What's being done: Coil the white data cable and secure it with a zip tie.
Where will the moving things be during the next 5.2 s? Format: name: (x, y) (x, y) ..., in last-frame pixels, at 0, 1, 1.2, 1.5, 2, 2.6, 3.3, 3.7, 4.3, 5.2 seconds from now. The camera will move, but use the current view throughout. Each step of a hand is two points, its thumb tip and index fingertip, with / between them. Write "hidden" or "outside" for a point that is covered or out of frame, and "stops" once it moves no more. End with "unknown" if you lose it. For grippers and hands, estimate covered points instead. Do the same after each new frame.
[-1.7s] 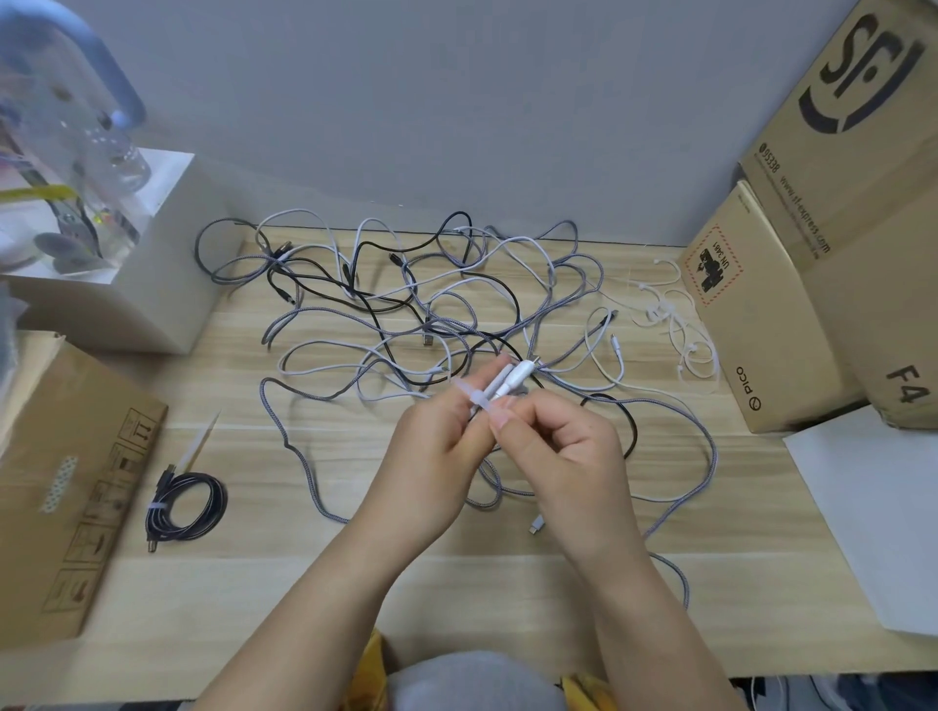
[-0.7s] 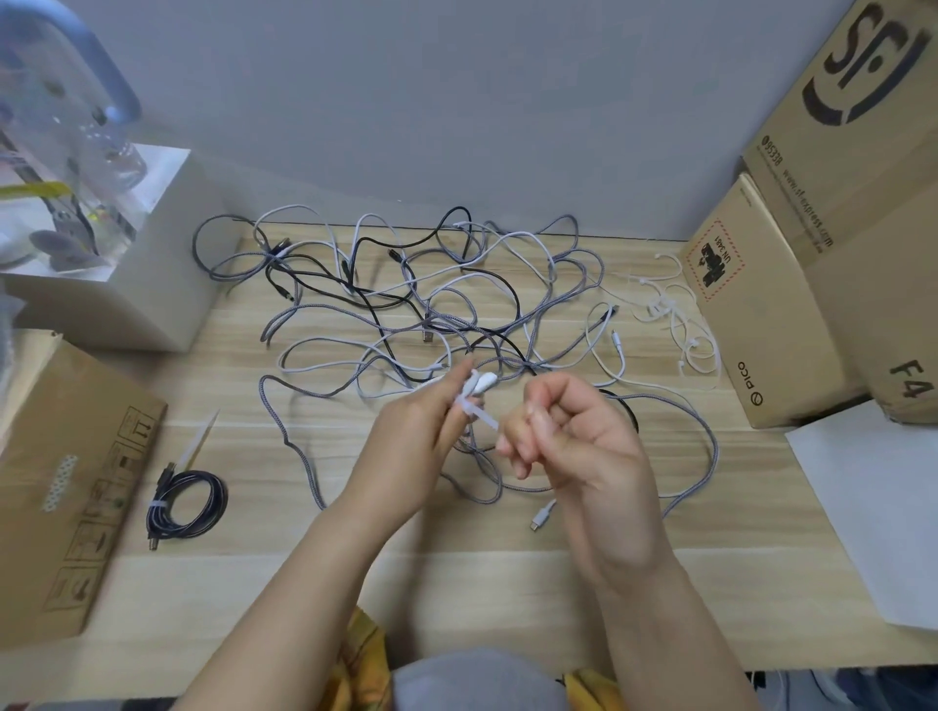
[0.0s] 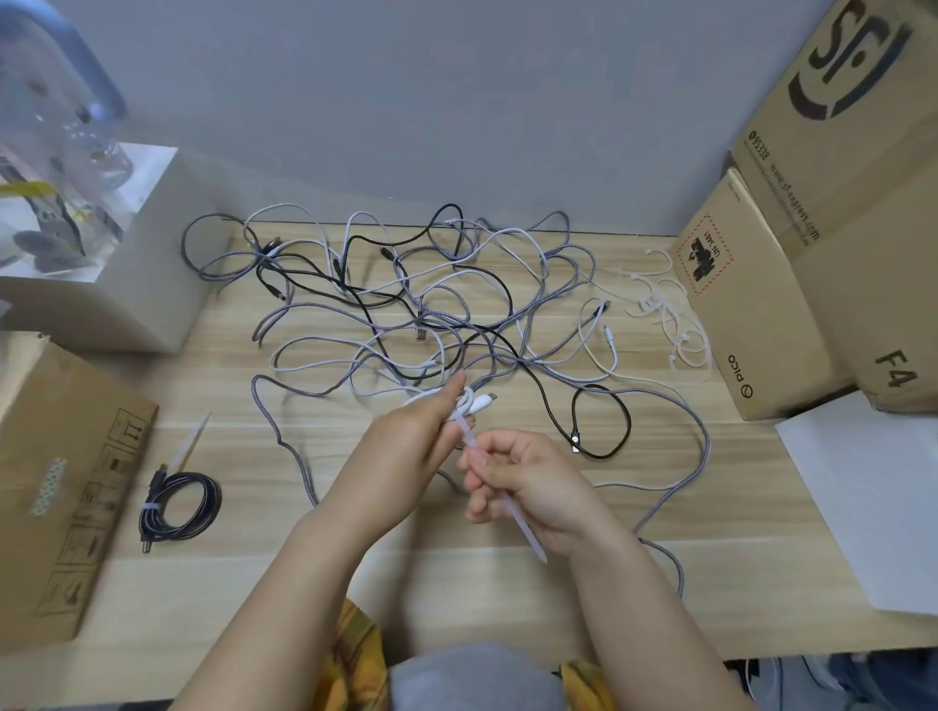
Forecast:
white data cable: (466, 403) (475, 401) (479, 405) (487, 404) (501, 398) (525, 408) (452, 393) (471, 399) (489, 409) (494, 424)
translucent white zip tie: (501, 495) (497, 454) (490, 452) (497, 440) (514, 411) (563, 420) (504, 386) (599, 381) (573, 397) (553, 424)
left hand: (471, 416)/(475, 365) (492, 406)/(504, 396) (492, 406)/(509, 388) (503, 404)/(508, 371) (517, 384)/(512, 334) (549, 406)/(531, 357) (467, 398)/(466, 363) (473, 401)/(496, 385) (487, 416)/(505, 402) (501, 441)/(484, 410)
right hand: (461, 453)/(458, 469) (459, 450)/(500, 473) (454, 455)/(488, 477) (472, 449)/(489, 475) (505, 429)/(549, 469) (570, 441)/(624, 471) (536, 405)/(530, 356) (697, 390)/(526, 337) (667, 363)/(594, 404) (522, 433)/(529, 443)

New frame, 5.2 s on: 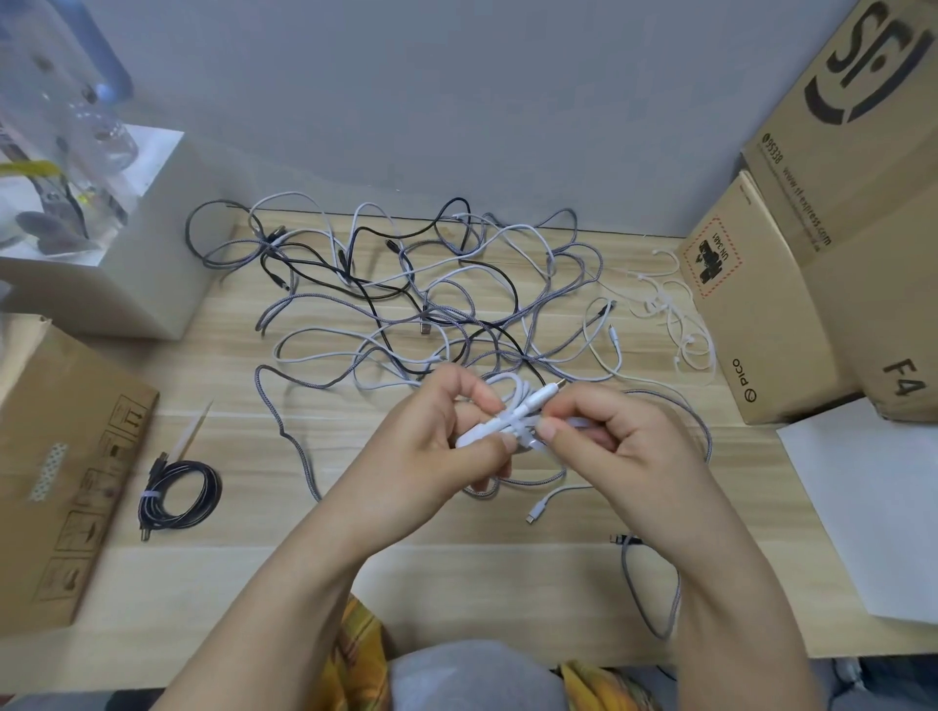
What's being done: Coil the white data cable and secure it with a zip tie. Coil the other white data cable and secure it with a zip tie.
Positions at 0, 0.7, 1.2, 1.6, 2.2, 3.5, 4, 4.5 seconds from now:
white data cable: (506, 422) (494, 418) (465, 449) (458, 526) (311, 511) (251, 499) stops
translucent white zip tie: (564, 424) (510, 422) (476, 439) (449, 452) (356, 484) (278, 503) stops
white data cable: (654, 384) (654, 384) (654, 384) (654, 384) (654, 384) (568, 489) (575, 491) (540, 332)
left hand: (513, 439)/(495, 407) (515, 438)/(495, 412) (493, 461)/(475, 439) (498, 490)/(494, 516) (324, 495)/(332, 469) (535, 529)/(529, 503) (531, 497)/(543, 499) (469, 353)/(457, 345)
right hand: (534, 432)/(540, 442) (521, 408)/(518, 405) (482, 421)/(478, 425) (444, 421)/(437, 398) (332, 479)/(338, 476) (597, 476)/(580, 457) (590, 496)/(578, 491) (600, 408)/(591, 428)

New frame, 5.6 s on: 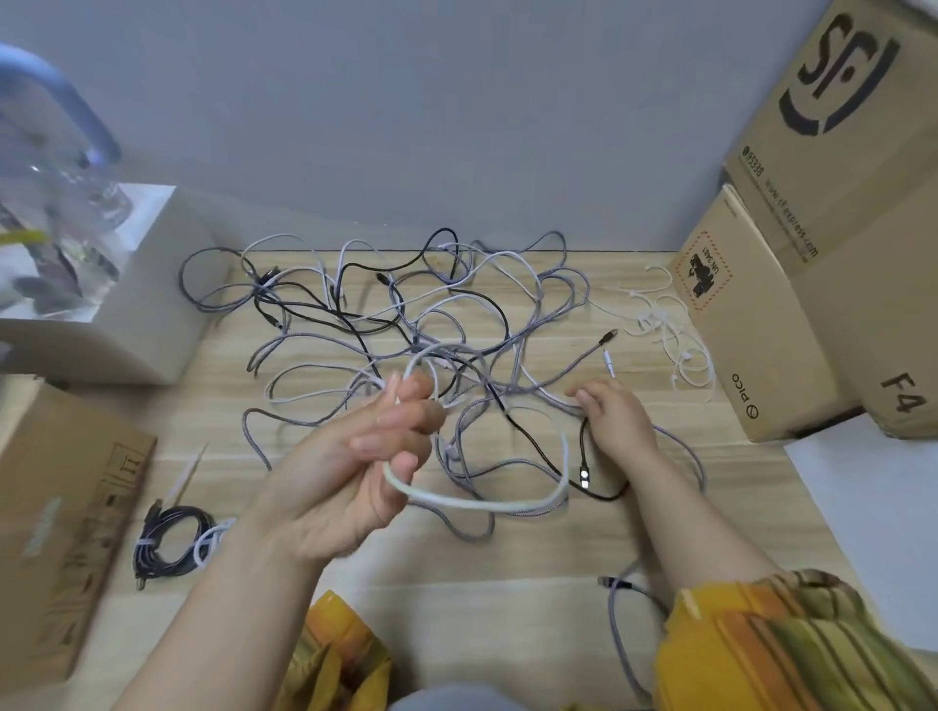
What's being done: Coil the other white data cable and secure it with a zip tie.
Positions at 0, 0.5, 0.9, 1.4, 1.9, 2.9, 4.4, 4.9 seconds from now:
white data cable: (498, 506) (506, 578) (548, 587) (490, 495) (500, 431) (506, 491) (522, 449) (481, 467)
right hand: (581, 395)/(567, 394) (507, 406)/(496, 405) (547, 360)/(527, 363) (482, 433)/(469, 465) (581, 417)/(568, 433) (505, 425)/(484, 415) (486, 456)/(507, 427) (476, 431)/(473, 453)

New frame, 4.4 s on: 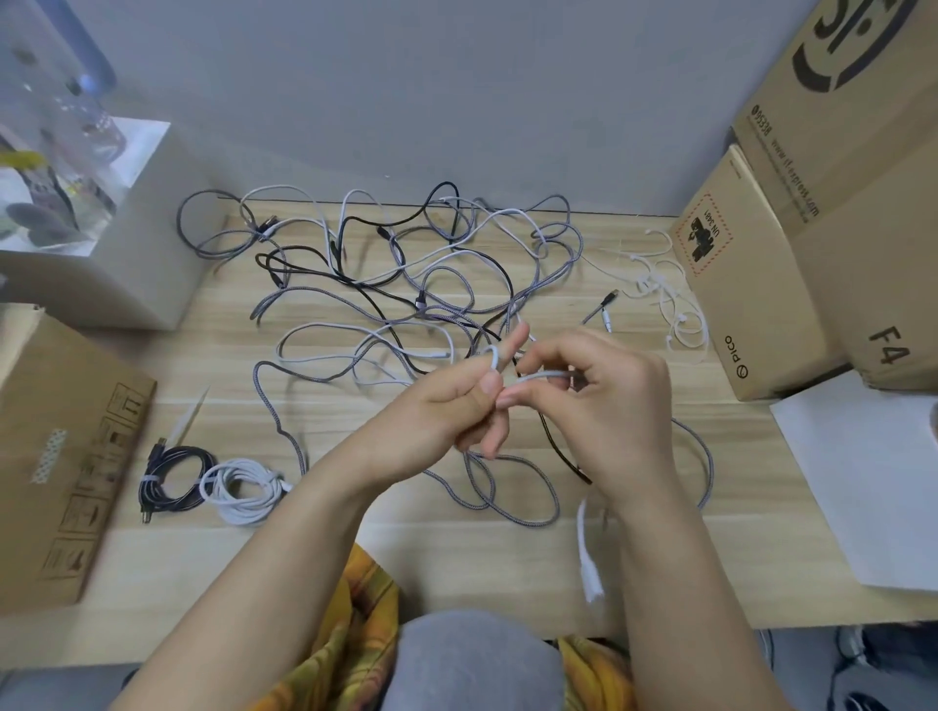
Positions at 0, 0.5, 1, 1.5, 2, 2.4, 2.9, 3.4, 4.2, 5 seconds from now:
white data cable: (531, 377) (493, 389) (451, 374) (478, 375) (487, 338) (465, 332) (488, 387) (499, 334) (457, 345) (427, 341)
left hand: (504, 372)/(545, 391) (518, 375)/(596, 404) (414, 294)/(426, 236) (498, 370)/(494, 306) (472, 290)/(543, 287) (491, 290)/(489, 248) (548, 416)/(512, 424) (495, 343)/(483, 386) (484, 323)/(518, 344) (367, 252)/(483, 292)
right hand: (496, 384)/(518, 356) (488, 357)/(486, 374) (457, 397)/(461, 421) (478, 411)/(487, 408) (497, 348)/(476, 343) (458, 412)/(459, 398) (554, 370)/(547, 357) (545, 358)/(564, 357) (484, 413)/(493, 418) (453, 421)/(446, 447)

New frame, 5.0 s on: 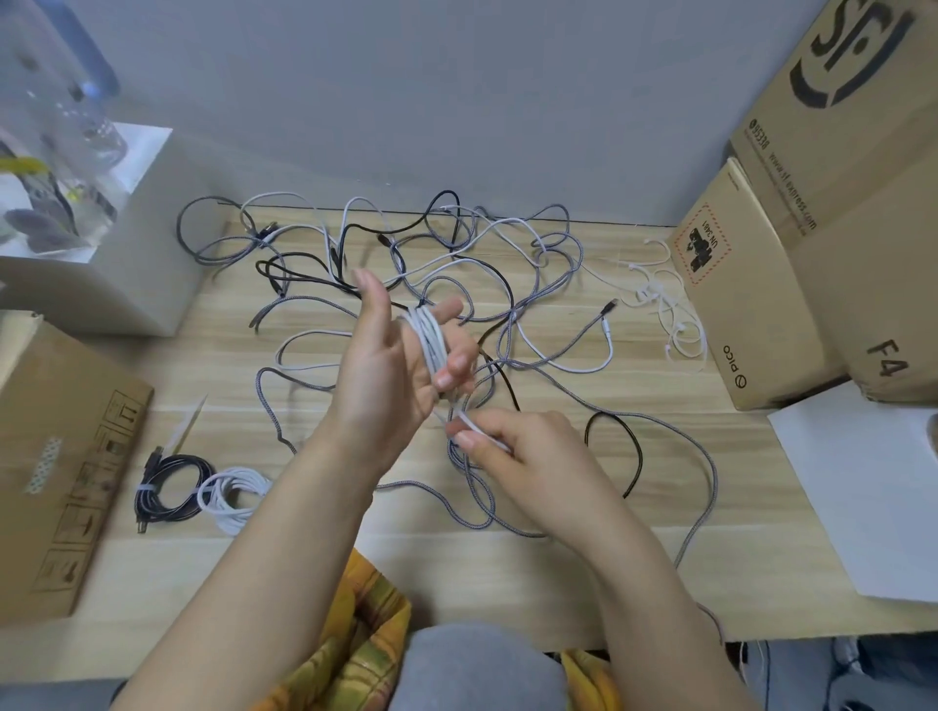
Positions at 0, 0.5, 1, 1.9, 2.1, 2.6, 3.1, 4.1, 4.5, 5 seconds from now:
white data cable: (432, 352) (464, 415) (507, 407) (545, 372) (555, 354) (561, 347) (535, 354) (489, 353) (524, 343) (515, 356)
translucent white zip tie: hidden hidden hidden hidden hidden hidden (680, 323) (610, 369) (556, 432) (565, 440)
left hand: (374, 263)/(488, 304) (469, 339)/(500, 442) (536, 360)/(513, 433) (564, 323)/(530, 388) (575, 320)/(542, 387) (550, 276)/(547, 336) (525, 323)/(523, 345) (472, 319)/(464, 361) (531, 337)/(522, 367) (518, 351)/(499, 373)
right hand: (458, 432)/(450, 459) (461, 449)/(477, 439) (565, 361)/(472, 415) (569, 331)/(538, 390) (580, 319)/(541, 375) (590, 305)/(577, 365) (647, 341)/(656, 335) (606, 322)/(596, 330) (503, 358)/(507, 380) (516, 370)/(502, 385)

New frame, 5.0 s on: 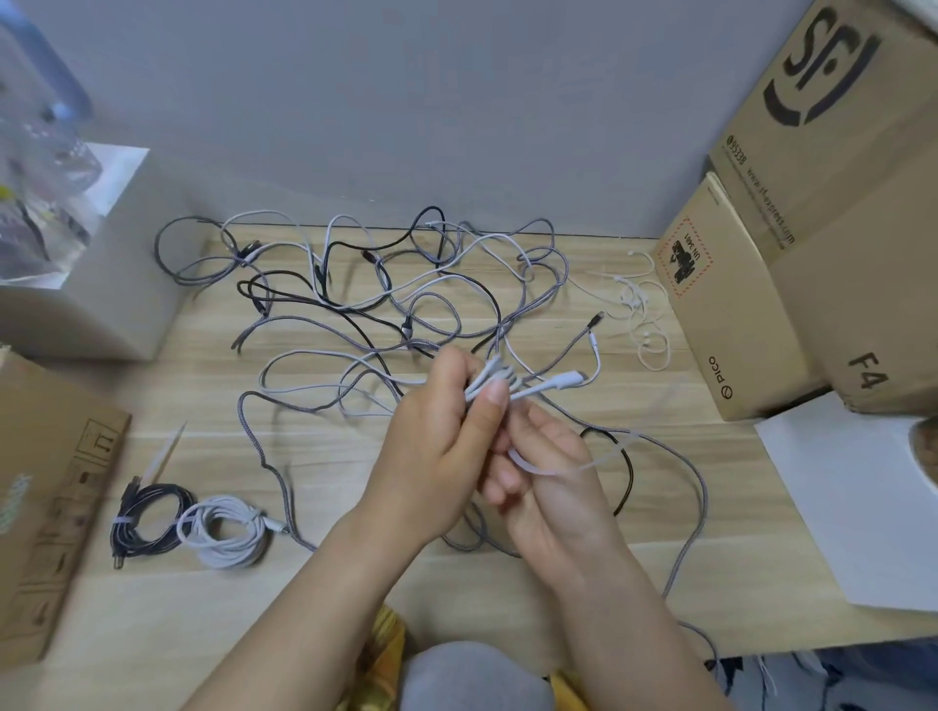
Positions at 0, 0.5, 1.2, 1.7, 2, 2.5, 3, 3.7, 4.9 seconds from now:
white data cable: (501, 384) (479, 395) (471, 387) (464, 393) (480, 401) (490, 412) (486, 418) (481, 415) hidden
translucent white zip tie: (554, 469) (523, 459) (496, 414) (490, 417) (529, 401) (487, 383) (486, 390) (482, 388) (487, 396)
left hand: (504, 380)/(485, 400) (456, 360)/(462, 382) (451, 348)/(449, 383) (443, 354)/(444, 397) (461, 356)/(453, 404) (483, 363)/(477, 411) (483, 368)/(477, 411) (472, 364)/(459, 388) (486, 411)/(476, 424)
right hand: (502, 398)/(489, 414) (482, 419)/(465, 408) (468, 422)/(448, 413) (451, 420)/(445, 437) (532, 374)/(507, 386) (505, 405)/(519, 430) (508, 413)/(523, 435) (487, 404)/(506, 431) (481, 394)/(506, 387)

